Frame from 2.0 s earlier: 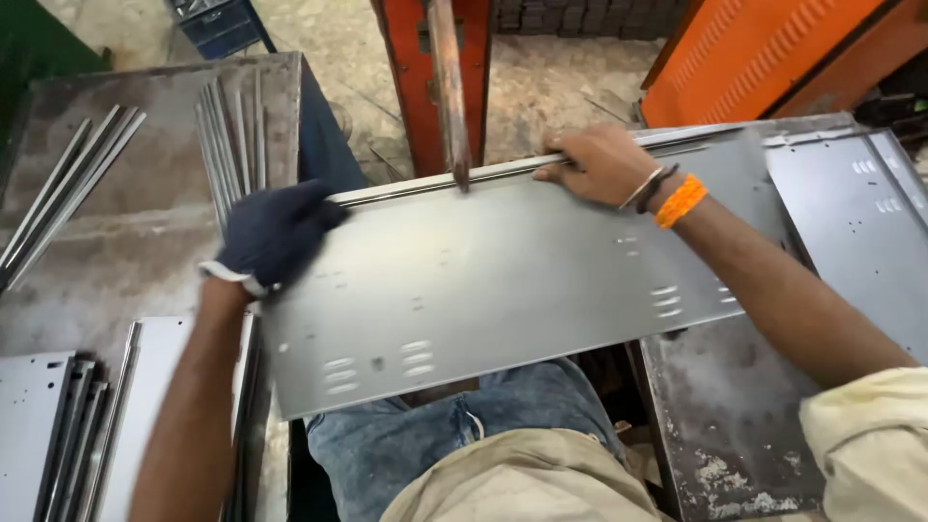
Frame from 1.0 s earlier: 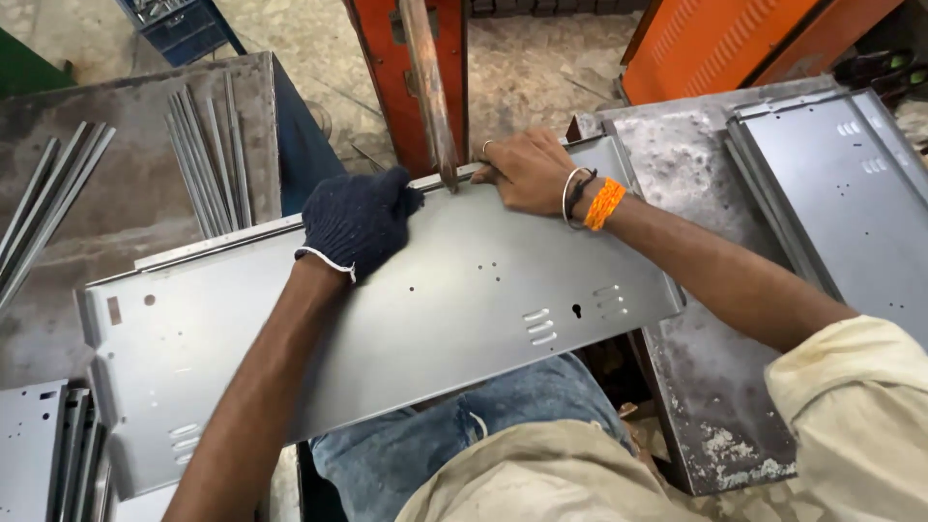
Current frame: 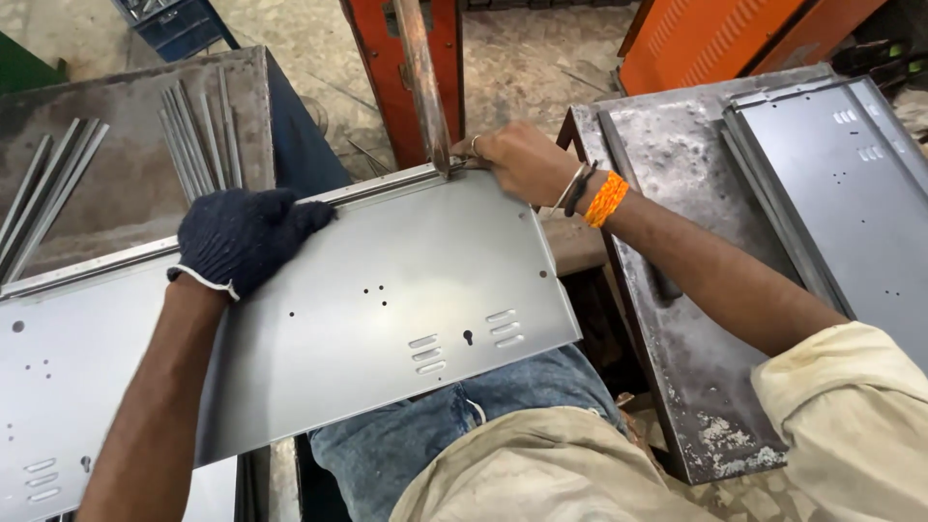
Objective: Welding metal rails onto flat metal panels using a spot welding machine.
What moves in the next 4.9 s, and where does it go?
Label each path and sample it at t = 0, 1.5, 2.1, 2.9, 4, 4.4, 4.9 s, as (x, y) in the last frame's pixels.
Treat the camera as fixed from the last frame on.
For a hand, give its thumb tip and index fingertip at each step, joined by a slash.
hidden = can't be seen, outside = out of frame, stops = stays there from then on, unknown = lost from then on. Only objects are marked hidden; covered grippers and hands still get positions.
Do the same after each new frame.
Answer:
grey vented metal panel: (268, 341) (403, 349) (313, 399) (171, 412) stops
grey vented metal panel: (848, 203) (848, 203) (848, 203) (848, 203) (825, 219) (735, 250) (608, 179)
long metal spacer bar: (246, 228) (419, 280) (482, 264) (414, 313) (798, 259) (792, 236) (701, 158)
left hand: (323, 218)/(291, 215) (428, 300)/(405, 279) (319, 328)/(324, 305) (340, 311)/(352, 313) (671, 322)/(670, 312) (666, 306)/(668, 286) (522, 261)/(521, 214)
right hand: (501, 159)/(479, 154) (498, 261)/(493, 242) (520, 255)/(527, 242) (474, 329)/(485, 329) (774, 250)/(771, 242) (753, 230)/(735, 237) (668, 190)/(657, 193)

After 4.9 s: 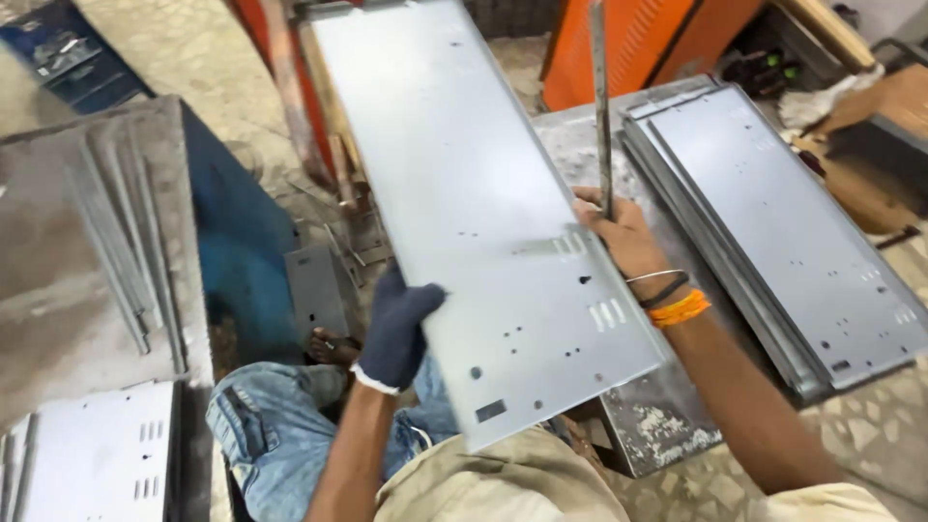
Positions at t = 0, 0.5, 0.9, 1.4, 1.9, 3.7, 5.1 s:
grey vented metal panel: (478, 218) (322, 269) (304, 231) (314, 260) (357, 241) (358, 248) (334, 238)
long metal spacer bar: (605, 174) (547, 182) (535, 139) (345, 149) (369, 135) (349, 145) (326, 140)
thin metal rail: hidden hidden hidden hidden hidden (185, 273) (319, 156)
left hand: (437, 296)/(436, 248) (296, 356)/(293, 298) (194, 293)/(140, 221) (196, 270)/(162, 216) (58, 196)/(50, 185) outside (110, 230)/(95, 203)
right hand: (579, 207)/(573, 210) (541, 203)/(531, 200) (511, 149)/(479, 133) (327, 168)/(338, 91) (379, 143)/(394, 134) (368, 134)/(372, 122) (381, 131)/(387, 122)

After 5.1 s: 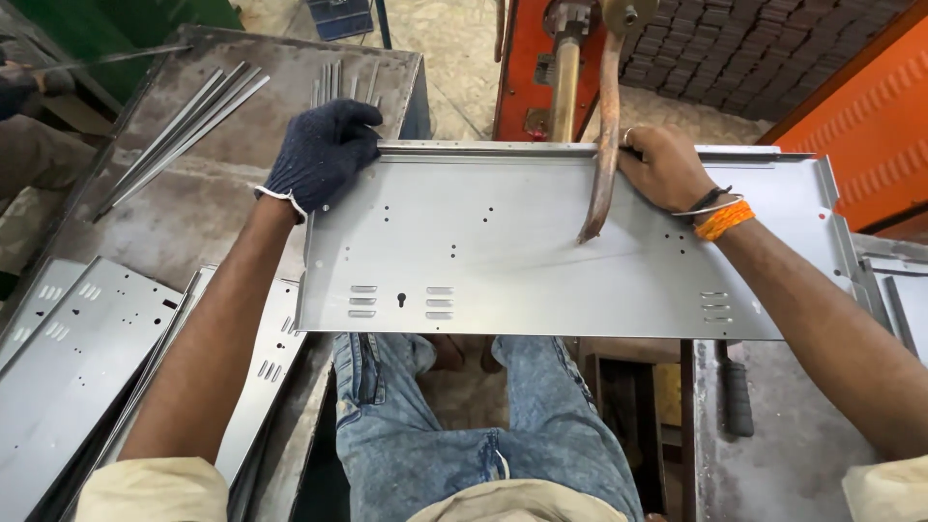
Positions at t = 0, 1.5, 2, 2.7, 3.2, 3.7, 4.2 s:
grey vented metal panel: (573, 239) (559, 310) (581, 330) (647, 344) (745, 338) (703, 339) (496, 313)
long metal spacer bar: (573, 146) (593, 207) (610, 224) (667, 243) (731, 232) (711, 237) (536, 217)
thin metal rail: (558, 158) (583, 215) (600, 232) (657, 251) (735, 242) (701, 245) (526, 225)
left hand: (374, 149)/(375, 123) (391, 208)/(390, 200) (417, 219)/(416, 207) (486, 224)/(485, 218) (541, 167)/(552, 132) (551, 215)/(542, 187) (364, 219)/(341, 211)
right hand: (617, 157)/(625, 152) (603, 220)/(624, 230) (626, 237)/(649, 243) (681, 257)/(704, 255) (746, 242)/(788, 250) (711, 247)/(751, 251) (653, 240)/(663, 245)

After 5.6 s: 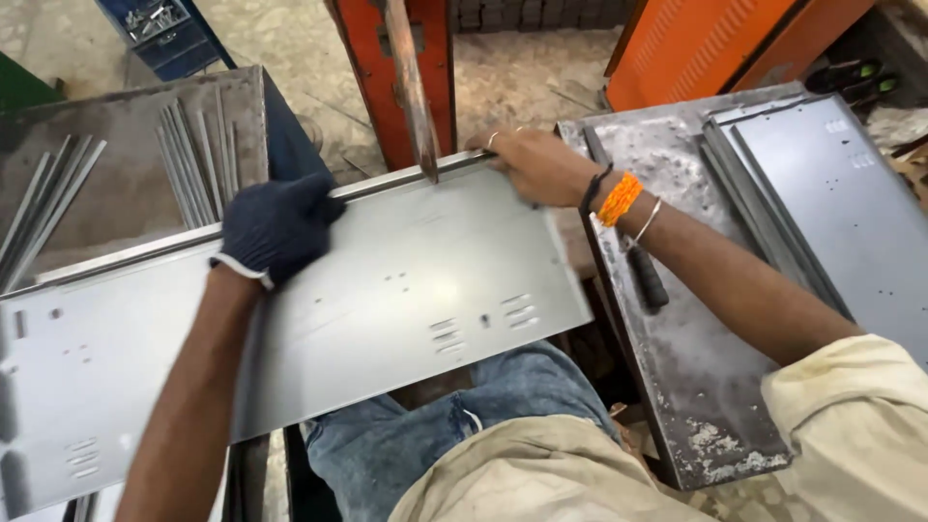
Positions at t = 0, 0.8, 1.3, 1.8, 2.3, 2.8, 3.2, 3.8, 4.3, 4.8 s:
grey vented metal panel: (297, 319) (292, 360) (396, 370) (387, 371) (349, 394) (132, 501) (156, 423) stops
grey vented metal panel: (841, 218) (841, 218) (841, 218) (841, 218) (841, 218) (841, 218) (841, 218) (852, 229) (867, 235) (846, 236)
long metal spacer bar: (276, 215) (273, 263) (388, 303) (404, 301) (574, 269) (463, 305) (428, 329) (770, 266) (772, 269) (777, 271)
left hand: (341, 207)/(325, 204) (335, 249)/(316, 250) (421, 291)/(405, 286) (425, 312)/(410, 291) (392, 312)/(383, 308) (75, 441)/(71, 449) (339, 324)/(341, 309) (586, 292)/(593, 284) (616, 300)/(621, 299) (631, 307)/(635, 305)
right hand: (489, 163)/(473, 145) (495, 181)/(464, 160) (504, 285)/(499, 237) (490, 289)/(497, 254) (599, 277)/(608, 262) (494, 340)/(520, 335) (456, 343)/(480, 338) (767, 261)/(766, 241) (746, 268)/(776, 259) (746, 263)/(768, 263)

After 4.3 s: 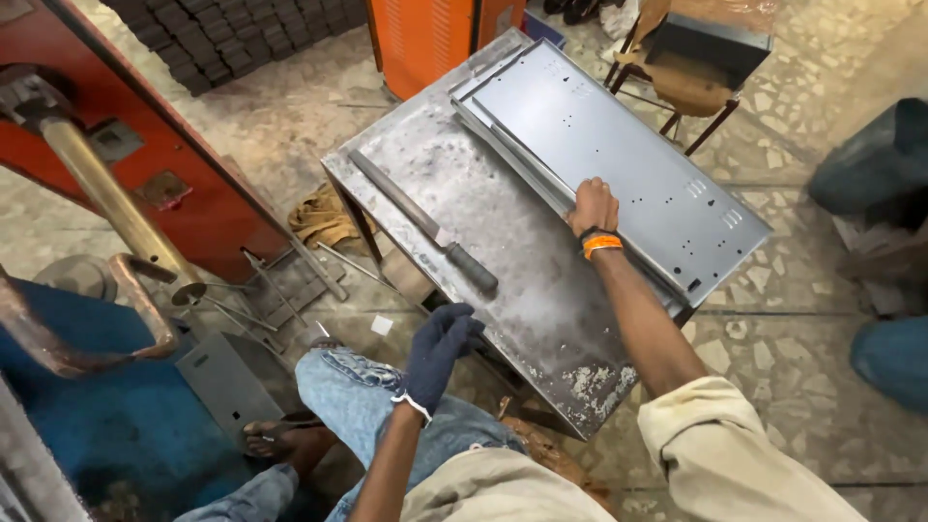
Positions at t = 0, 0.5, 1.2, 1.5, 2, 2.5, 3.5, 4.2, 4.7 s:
grey vented metal panel: (616, 167) (604, 174) (487, 259) (253, 326) outside (36, 458) (142, 406) (89, 398) (89, 391)
long metal spacer bar: (583, 206) (588, 205) (531, 189) (431, 183) (299, 239) (355, 166) (194, 226) (214, 224) (210, 221)
left hand: (460, 321)/(469, 312) (476, 319)/(483, 310) (463, 275)/(458, 261) (314, 322)/(309, 296) (184, 442)/(176, 417) (29, 468)/outside outside (98, 510)/(101, 511) (101, 514)/(94, 521)
right hand: (565, 214)/(582, 196) (563, 210)/(579, 202) (509, 189)/(525, 191) (423, 203)/(420, 192) (289, 253)/(292, 255) (321, 194)/(317, 179) (196, 239)/(226, 221) (227, 231)/(251, 216) (215, 230)/(242, 214)

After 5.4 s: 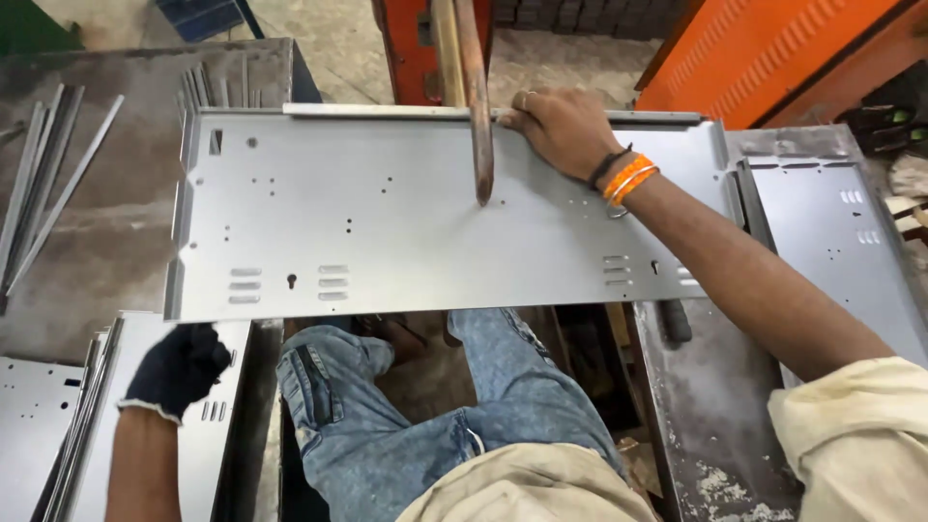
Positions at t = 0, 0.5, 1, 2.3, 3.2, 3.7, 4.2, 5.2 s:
grey vented metal panel: (457, 213) (457, 212) (468, 215) (487, 224) (491, 225) (488, 225) (487, 231) (567, 281)
long metal spacer bar: (493, 113) (483, 113) (479, 113) (475, 123) (478, 125) (477, 125) (480, 125) (564, 172)
thin metal rail: hidden (136, 179) (311, 211) (446, 144) (472, 139) (474, 139) (476, 138) (556, 182)
left hand: (223, 329)/(216, 318) (46, 382)/(57, 377) (109, 239)/(109, 241) (254, 179)/(259, 158) (253, 176)/(266, 152) (275, 175)/(282, 158) (277, 182)/(276, 167) (366, 213)/(363, 196)
right hand: (509, 117)/(526, 118) (491, 111)/(508, 106) (492, 105)/(514, 107) (501, 120)/(509, 115) (491, 128)/(495, 127) (491, 125)/(492, 128) (510, 127)/(518, 131) (560, 177)/(588, 176)

